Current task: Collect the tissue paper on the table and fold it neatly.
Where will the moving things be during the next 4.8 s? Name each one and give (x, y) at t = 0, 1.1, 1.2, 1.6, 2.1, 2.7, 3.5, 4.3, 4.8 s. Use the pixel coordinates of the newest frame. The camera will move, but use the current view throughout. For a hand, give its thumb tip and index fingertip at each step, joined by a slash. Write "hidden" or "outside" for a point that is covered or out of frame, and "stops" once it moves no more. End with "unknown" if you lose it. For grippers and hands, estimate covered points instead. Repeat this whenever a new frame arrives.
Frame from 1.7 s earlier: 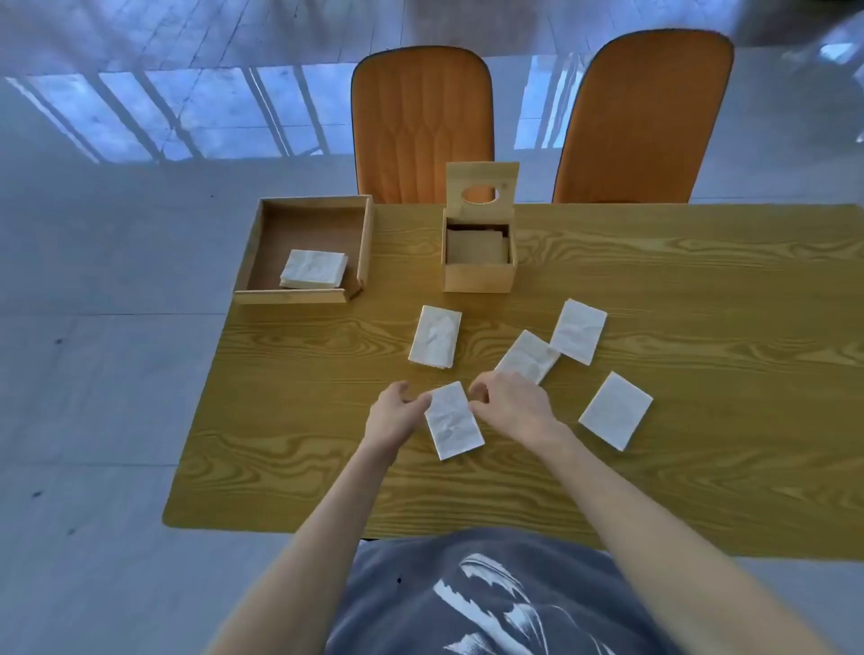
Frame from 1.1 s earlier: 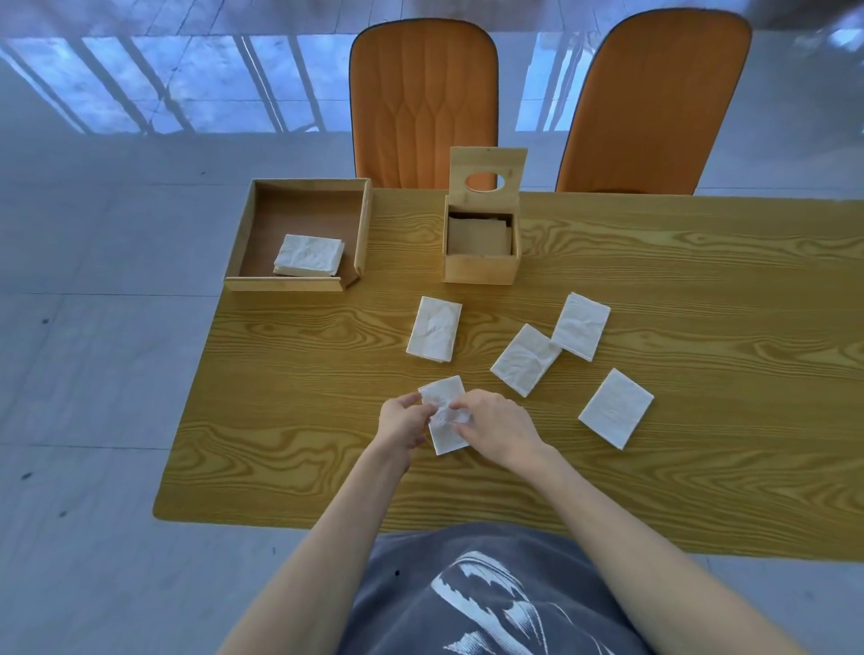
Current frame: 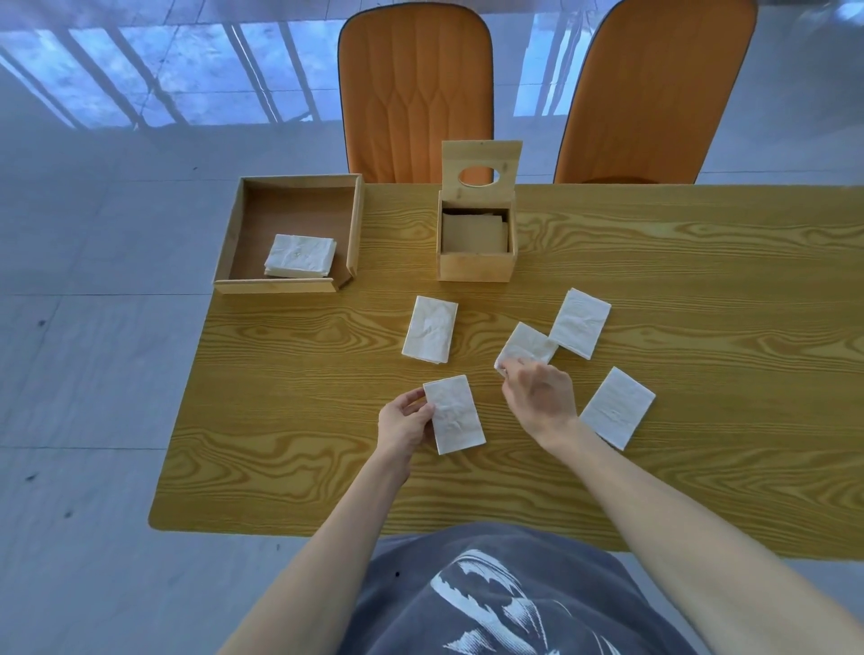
white folded tissue: (454, 413) (446, 413) (437, 414) (392, 399) (380, 380) (424, 388) (483, 376) (490, 370) (491, 376)
white folded tissue: (527, 350) (445, 410) (436, 410) hidden hidden hidden hidden hidden hidden
white folded tissue: (431, 330) (431, 330) (431, 330) (429, 327) (424, 326) (448, 365) hidden hidden hidden
left hand: (435, 406)/(428, 396) (438, 414)/(426, 398) (428, 413)/(417, 399) (374, 392)/(369, 382) (360, 375)/(358, 366) (411, 372)/(409, 365) (461, 368)/(452, 359) (470, 365)/(461, 354) (472, 368)/(463, 356)
right hand: (516, 383)/(508, 376) (461, 451)/(452, 440) (455, 426)/(452, 419) (441, 330)/(461, 330) (435, 331)/(444, 330) (461, 369)/(468, 364) (572, 320)/(605, 312) (579, 324)/(601, 317) (579, 335)/(582, 327)

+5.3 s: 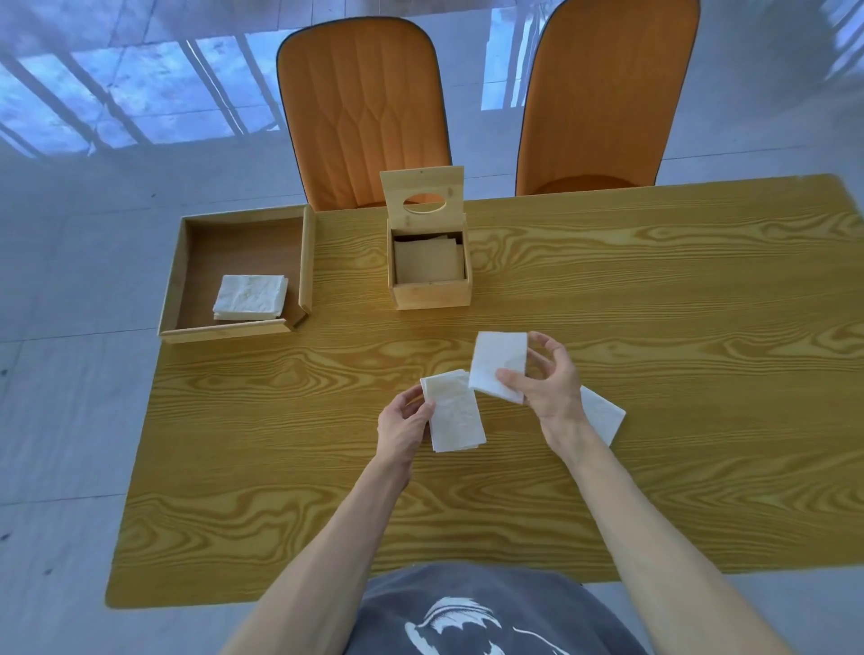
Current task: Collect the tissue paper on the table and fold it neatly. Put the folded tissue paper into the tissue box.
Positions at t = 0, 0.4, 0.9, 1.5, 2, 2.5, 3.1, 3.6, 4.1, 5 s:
white folded tissue: (454, 412) (452, 413) (456, 418) (464, 425) (463, 426) (454, 431) (461, 424) (438, 396) (438, 392) (434, 280)
white folded tissue: (499, 366) (455, 407) hidden hidden hidden hidden hidden hidden hidden hidden
white folded tissue: (598, 417) (598, 417) (598, 417) (586, 426) (575, 423) (480, 415) hidden hidden hidden hidden
left hand: (435, 402)/(428, 389) (435, 399)/(428, 390) (447, 417)/(433, 395) (447, 428)/(436, 403) (447, 429)/(435, 405) (439, 408)/(436, 403) (450, 424)/(443, 402) (416, 410)/(412, 394) (416, 407)/(418, 386) (400, 265)/(396, 266)
right hand: (496, 375)/(529, 337) (456, 409)/(484, 363) (459, 418)/(487, 380) (582, 425)/(620, 432) (578, 426)/(599, 420) (486, 417)/(499, 401) (469, 426)/(497, 401) (451, 409)/(455, 395) (452, 401)/(453, 385) (460, 266)/(465, 265)

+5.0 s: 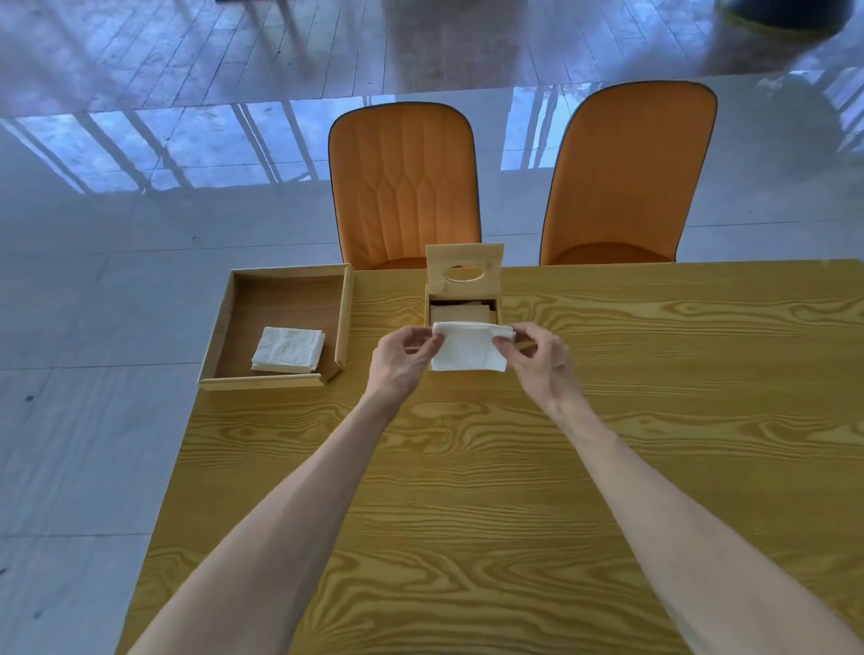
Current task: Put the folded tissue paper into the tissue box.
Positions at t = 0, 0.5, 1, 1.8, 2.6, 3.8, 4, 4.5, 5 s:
white folded tissue: (470, 346) (462, 318) stops
stack of white tissues: (288, 350) (288, 350) (288, 350) (288, 350) (288, 350) (281, 347) (278, 343) (311, 355) (369, 410)
left hand: (441, 333)/(436, 332) (434, 294)/(428, 296) (432, 301)/(428, 308) (404, 343)/(401, 343) (243, 334)/(237, 329) (266, 342)/(267, 335) (260, 338)/(261, 332) (291, 357)/(291, 348) (344, 418)/(354, 398)
right hand: (498, 336)/(502, 334) (487, 301)/(494, 298) (489, 302)/(496, 308) (479, 311)/(486, 301) (304, 332)/(321, 326) (298, 345)/(307, 320) (295, 342)/(321, 304) (320, 376)/(327, 320) (389, 412)/(390, 397)

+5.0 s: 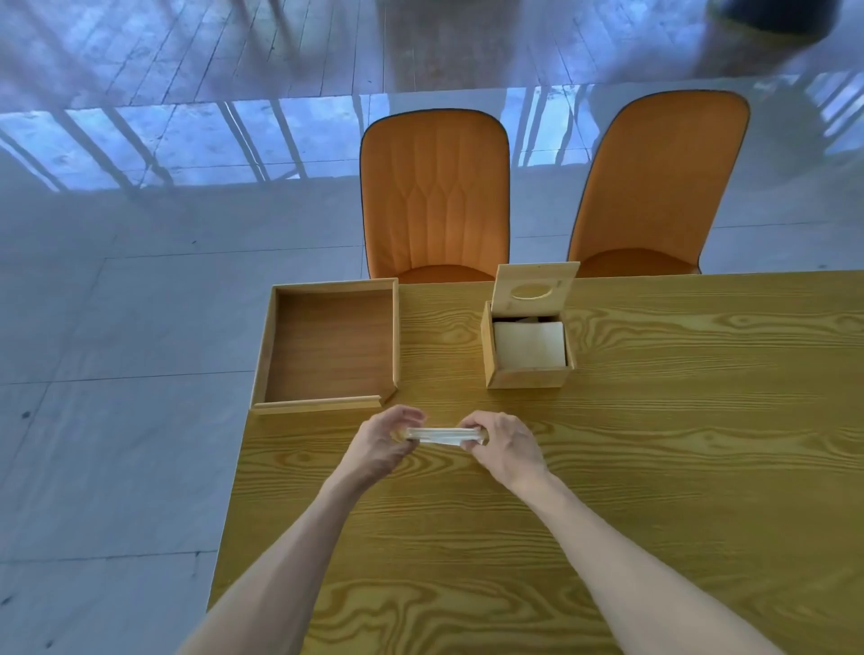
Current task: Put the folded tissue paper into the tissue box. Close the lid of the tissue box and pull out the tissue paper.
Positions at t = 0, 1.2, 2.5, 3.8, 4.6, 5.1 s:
stack of white tissues: (444, 436) (543, 335) (545, 332) (545, 332) hidden hidden
wooden tissue box lid with oval hole: (533, 290) (533, 290) (533, 290) (539, 333) stops
left hand: (417, 444)/(427, 424) (508, 318)/(502, 320) (502, 251)/(484, 294) (516, 350)/(494, 340) stops
right hand: (463, 437)/(460, 421) (572, 310)/(575, 314) (579, 249)/(562, 288) (560, 346)/(575, 328) (523, 327)/(526, 318) (519, 324)/(525, 324)

